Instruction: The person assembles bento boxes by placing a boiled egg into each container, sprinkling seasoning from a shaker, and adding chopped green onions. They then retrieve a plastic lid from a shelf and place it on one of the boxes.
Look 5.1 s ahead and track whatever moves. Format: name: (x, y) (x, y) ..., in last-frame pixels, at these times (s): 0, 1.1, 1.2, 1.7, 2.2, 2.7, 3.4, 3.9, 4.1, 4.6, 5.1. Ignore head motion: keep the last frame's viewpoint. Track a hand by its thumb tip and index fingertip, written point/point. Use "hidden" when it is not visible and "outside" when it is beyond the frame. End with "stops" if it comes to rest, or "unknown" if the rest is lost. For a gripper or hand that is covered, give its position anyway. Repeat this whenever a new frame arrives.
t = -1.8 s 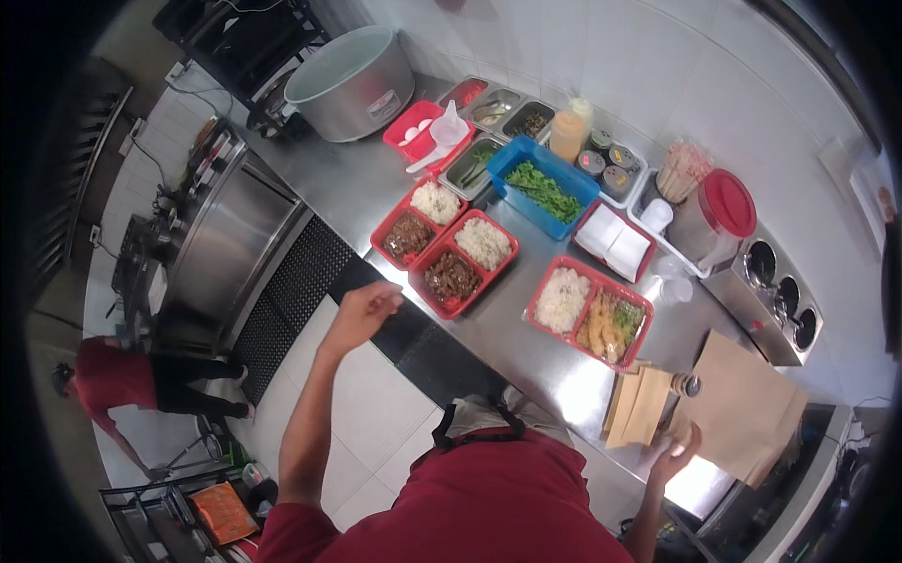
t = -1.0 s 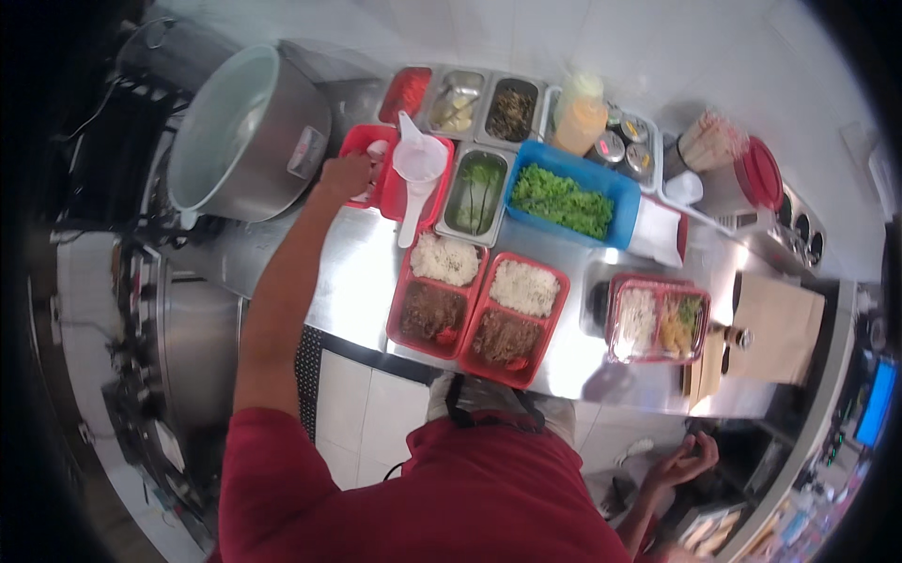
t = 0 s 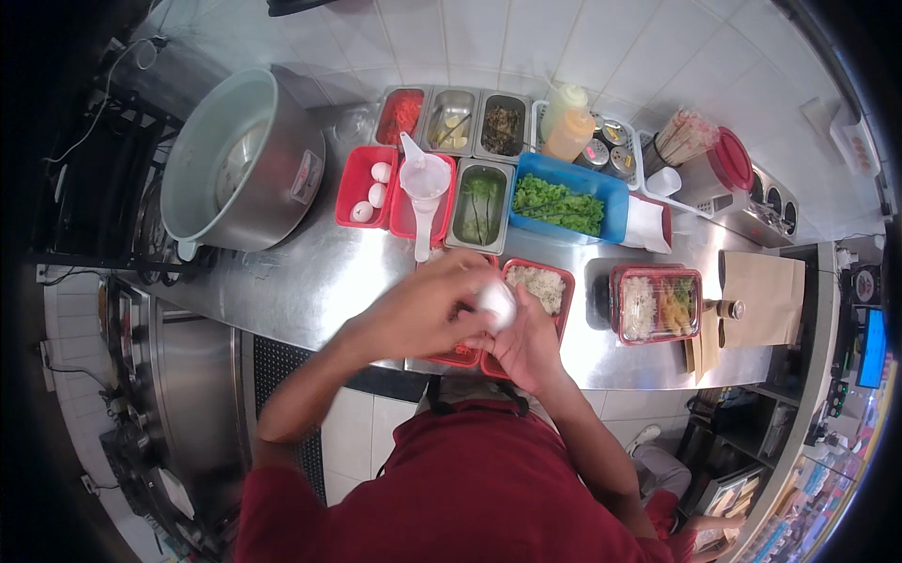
white egg: (493, 304) (616, 431) (620, 423) (580, 342) (529, 336) (530, 342) (513, 368) (574, 364) (589, 363) (581, 370) (582, 366)
small metal tongs: (452, 124) (446, 90) (454, 108) (518, 269) (522, 329) (506, 308) (524, 333) (507, 338) (507, 338) (503, 342) (507, 335)
left hand: (485, 321)/(504, 281) (425, 108)/(425, 105) (422, 140)/(422, 136) (474, 311)/(472, 277) (499, 374)/(500, 363) (497, 367)/(499, 347) (514, 377)/(506, 357) (475, 370)/(473, 334) (485, 366)/(487, 339) (479, 366)/(485, 351) (489, 356)/(491, 344)
right hand: (520, 289)/(488, 283) (631, 415)/(622, 416) (635, 406)/(624, 407) (571, 346)/(582, 322) (521, 357)/(527, 315) (522, 358)/(532, 317) (513, 384)/(522, 348) (578, 376)/(579, 353) (594, 374)/(593, 352) (582, 380)/(588, 358) (584, 377)/(589, 355)

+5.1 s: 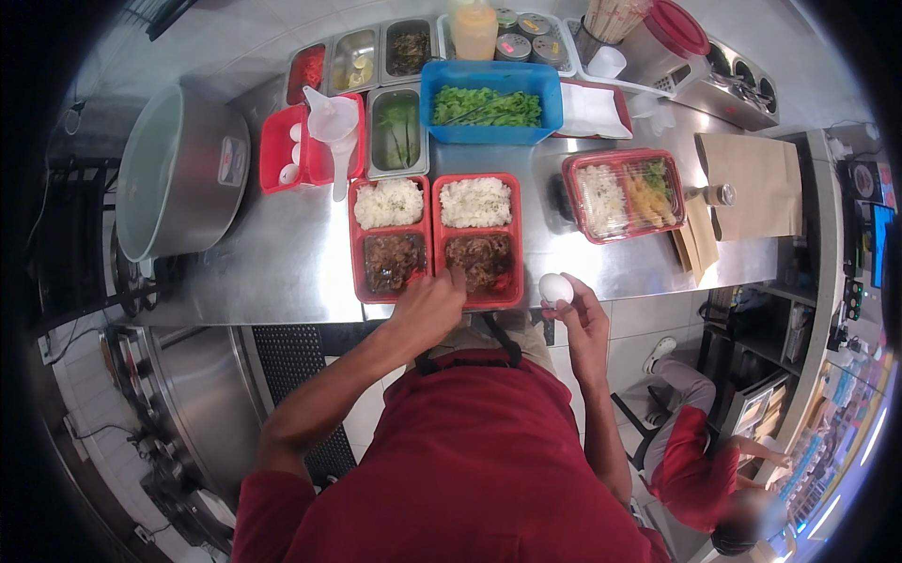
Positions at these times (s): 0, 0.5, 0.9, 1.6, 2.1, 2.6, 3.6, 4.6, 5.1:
white egg: (555, 290) (551, 289) (546, 289) (511, 282) (496, 281) (491, 270) (486, 257) stops
small metal tongs: (459, 270) hidden hidden (466, 273) (472, 244) (480, 237) (483, 223) (485, 224) (488, 231)
left hand: (448, 298)/(448, 284) (458, 300)/(456, 288) (457, 292)/(454, 282) (452, 300)/(443, 284) (485, 296)/(465, 256) (488, 284)/(473, 257) (488, 271)/(477, 244) (492, 263)/(486, 235) (478, 264)/(479, 237)
right hand: (558, 301)/(562, 276) (554, 302)/(557, 276) (549, 300)/(552, 274) (515, 295)/(519, 266) (500, 296)/(499, 267) (494, 286)/(497, 255) (490, 279)/(493, 242) (501, 268)/(497, 237) (504, 268)/(493, 239)

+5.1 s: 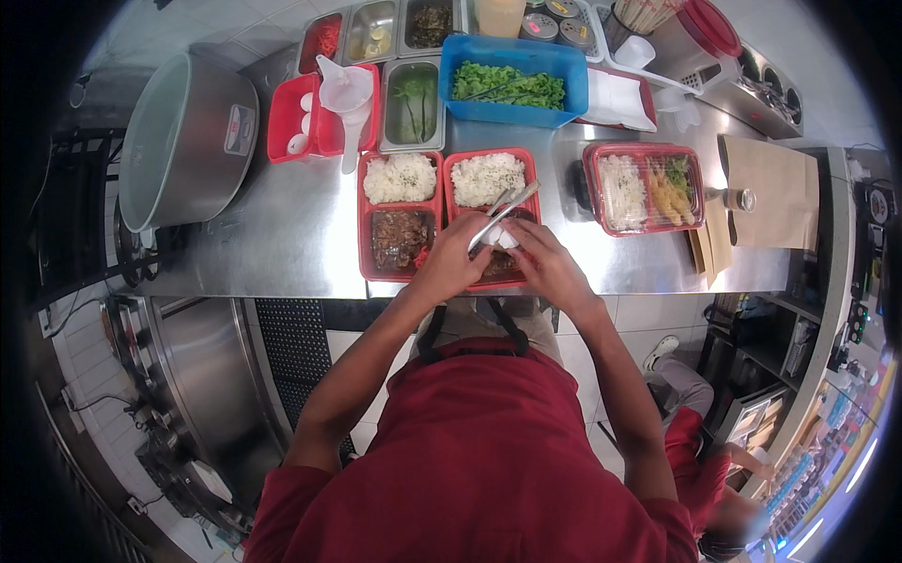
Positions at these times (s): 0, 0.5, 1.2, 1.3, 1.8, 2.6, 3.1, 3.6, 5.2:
white egg: (500, 236) (506, 241) (498, 246) (487, 247) (307, 250) hidden hidden hidden hidden
white egg: (307, 101) (307, 101) (307, 101) (307, 101) (307, 101) (307, 101) (307, 101) hidden (442, 234)
small metal tongs: (502, 214) (500, 210) (493, 215) (431, 239) (221, 341) (239, 414) (219, 348) (250, 352) (373, 221)
left hand: (489, 247)/(492, 219) (483, 248)/(487, 221) (484, 269)/(480, 230) (476, 269)/(471, 231) (252, 359)/(237, 344) (243, 422)/(248, 415) (216, 363)/(221, 353) (257, 370)/(263, 359) (372, 257)/(386, 243)
right hand: (516, 253)/(507, 222) (533, 256)/(525, 223) (520, 257)/(508, 222) (504, 254)/(494, 219) (316, 254)/(307, 238) (144, 323)/(145, 322) (302, 253)/(285, 242) (335, 113)/(328, 108) (414, 247)/(424, 224)

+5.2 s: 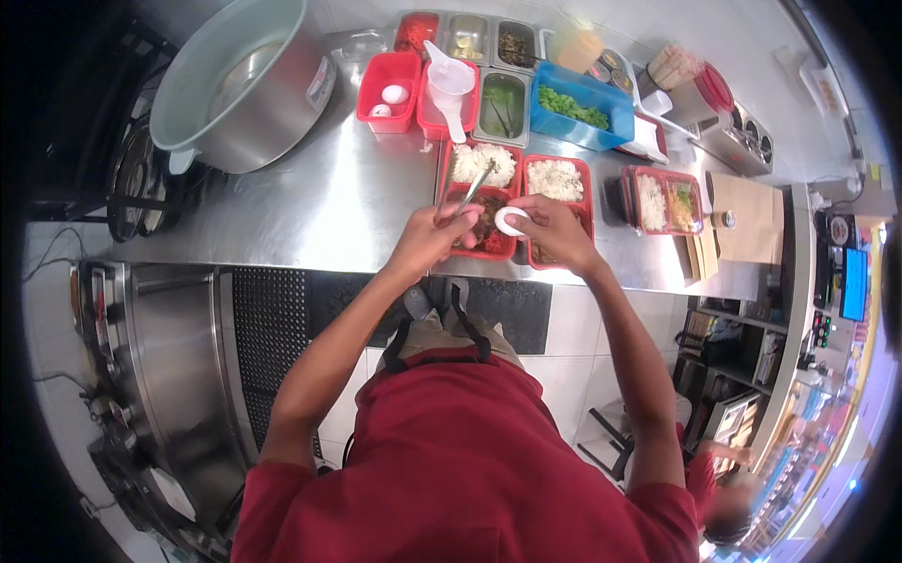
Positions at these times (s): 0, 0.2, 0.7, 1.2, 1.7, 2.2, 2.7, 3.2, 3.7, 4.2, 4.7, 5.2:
white egg: (510, 221) (495, 214) (548, 220) (569, 213) (573, 214) (564, 229) (559, 229) (551, 227) (546, 224) (511, 214) (478, 222) (477, 225)
small metal tongs: (474, 190) (477, 184) (445, 219) (457, 222) (436, 223) (467, 228) hidden hidden hidden (453, 207) (457, 202) (461, 194)
left hand: (473, 220)/(475, 215) (483, 215)/(481, 203) (427, 235)/(427, 215) (440, 240)/(437, 237) (428, 251)/(422, 247) (458, 253)/(455, 250) (454, 254)/(451, 252) (449, 253)/(445, 251) (461, 256)/(457, 250) (444, 233)/(429, 231) (479, 227)/(466, 219) (476, 232)/(467, 222)
right hand: (509, 218)/(507, 205) (498, 211)/(496, 201) (556, 217)/(549, 208) (590, 209)/(578, 195) (595, 208)/(583, 196) (585, 224)/(572, 209) (579, 225)/(565, 209) (570, 223)/(558, 207) (562, 222)/(552, 205) (524, 218)/(516, 197) (492, 226)/(480, 204) (493, 230)/(478, 210)

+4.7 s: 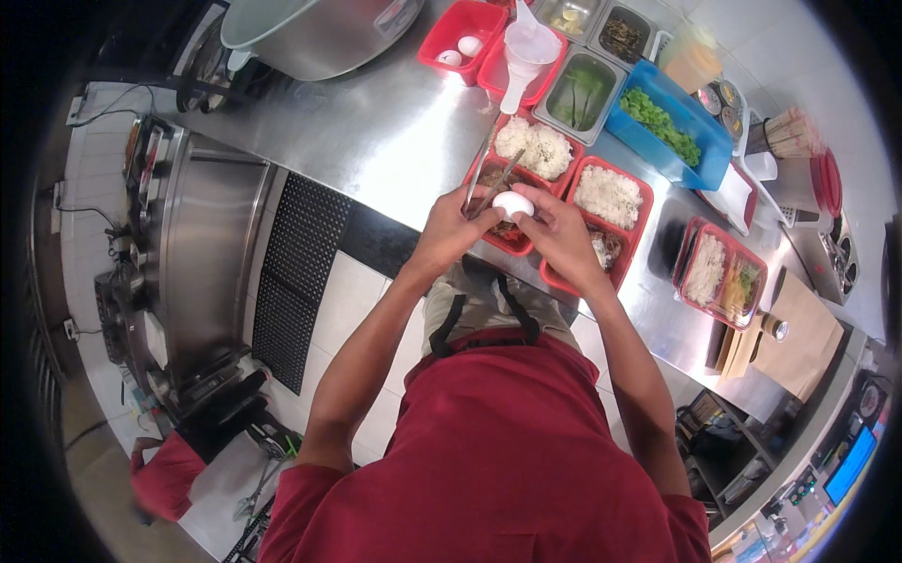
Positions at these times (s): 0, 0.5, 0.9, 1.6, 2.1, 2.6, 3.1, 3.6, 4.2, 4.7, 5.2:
white egg: (513, 205) (510, 208) (507, 204) (506, 186) (505, 191) (504, 194) (505, 193) (506, 188) (483, 189) (275, 181) (194, 180)
small metal tongs: (490, 176) (500, 170) (496, 168) (501, 156) (497, 163) (495, 166) (490, 164) (482, 149) (381, 149) (265, 245) (230, 292)
left hand: (502, 211)/(495, 197) (499, 215)/(496, 201) (499, 213)/(493, 198) (504, 196)/(494, 174) (502, 202)/(494, 182) (499, 203)/(492, 186) (486, 199)/(483, 181) (487, 195)/(478, 180) (404, 196)/(406, 176) (275, 257)/(283, 249) (239, 296)/(243, 288)
right hand: (515, 216)/(516, 188) (515, 221)/(512, 193) (510, 218)/(509, 190) (509, 196)/(507, 172) (505, 198)/(507, 175) (505, 203)/(507, 181) (520, 206)/(509, 174) (522, 208)/(525, 176) (496, 204)/(485, 173) (280, 189)/(277, 177) (194, 176)/(196, 179)

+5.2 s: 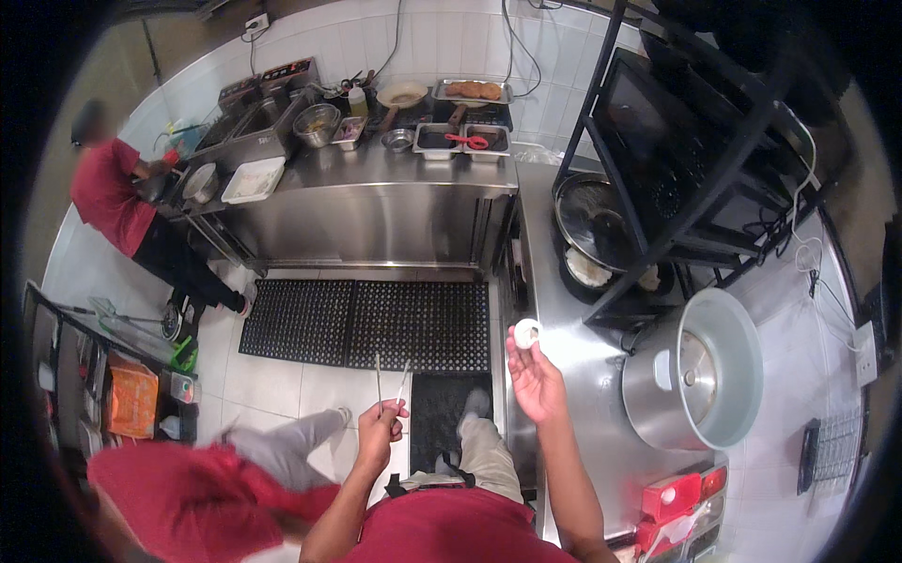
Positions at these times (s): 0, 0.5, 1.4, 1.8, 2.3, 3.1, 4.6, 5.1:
white egg: (527, 334) (552, 136) hidden hidden hidden hidden hidden hidden
small metal tongs: (390, 387) (360, 304) (575, 401) (691, 461) (673, 475) (678, 499) stops
left hand: (394, 405)/(402, 403) (369, 318)/(375, 317) (548, 391)/(555, 392) (654, 491)/(658, 482) (657, 478)/(657, 466) outside outside outside
right hand: (537, 344)/(524, 328) (552, 143)/(544, 148) (500, 543)/(506, 534) outside outside outside outside outside

